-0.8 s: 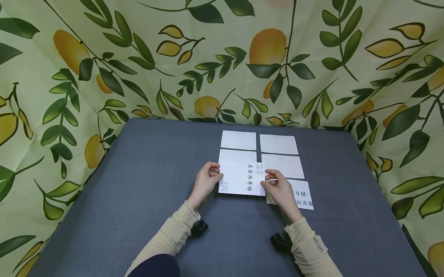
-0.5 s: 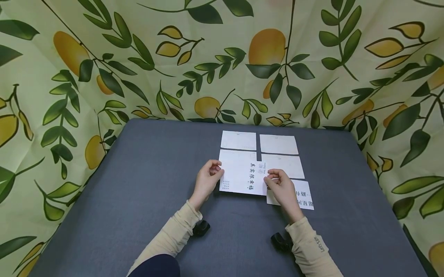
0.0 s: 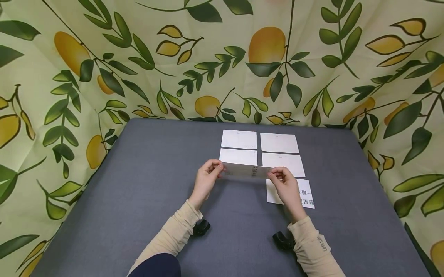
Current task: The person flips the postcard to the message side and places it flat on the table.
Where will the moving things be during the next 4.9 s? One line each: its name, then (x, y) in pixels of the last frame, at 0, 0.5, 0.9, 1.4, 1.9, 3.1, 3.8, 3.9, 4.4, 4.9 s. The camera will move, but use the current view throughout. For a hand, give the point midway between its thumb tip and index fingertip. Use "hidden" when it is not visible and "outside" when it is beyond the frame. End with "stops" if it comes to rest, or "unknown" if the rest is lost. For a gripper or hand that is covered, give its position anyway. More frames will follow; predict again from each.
white postcard with one line of Chinese calligraphy: (246, 170) (247, 171) (245, 173) (243, 179) (239, 184) stops
left hand: (226, 167) (227, 171) (228, 171) (226, 178) (221, 185) (220, 186) (220, 186) (220, 186) (221, 185) (252, 181)
right hand: (273, 174) (276, 172) (269, 177) (267, 182) (261, 187) (258, 188) (256, 189) (256, 190) (257, 188) (279, 182)

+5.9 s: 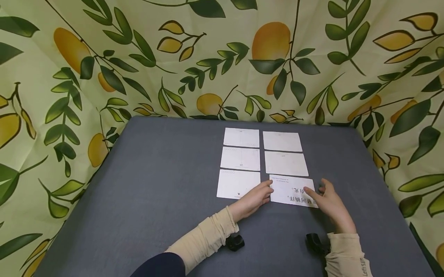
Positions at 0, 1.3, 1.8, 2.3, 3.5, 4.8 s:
white postcard with two lines of Chinese text: (293, 191) (280, 173) (279, 175) (279, 174) (284, 178) (289, 190)
left hand: (276, 187) (260, 176) (258, 172) (257, 169) (267, 182) (276, 203)
right hand: (319, 184) (307, 180) (307, 175) (310, 175) (311, 178) (314, 193)

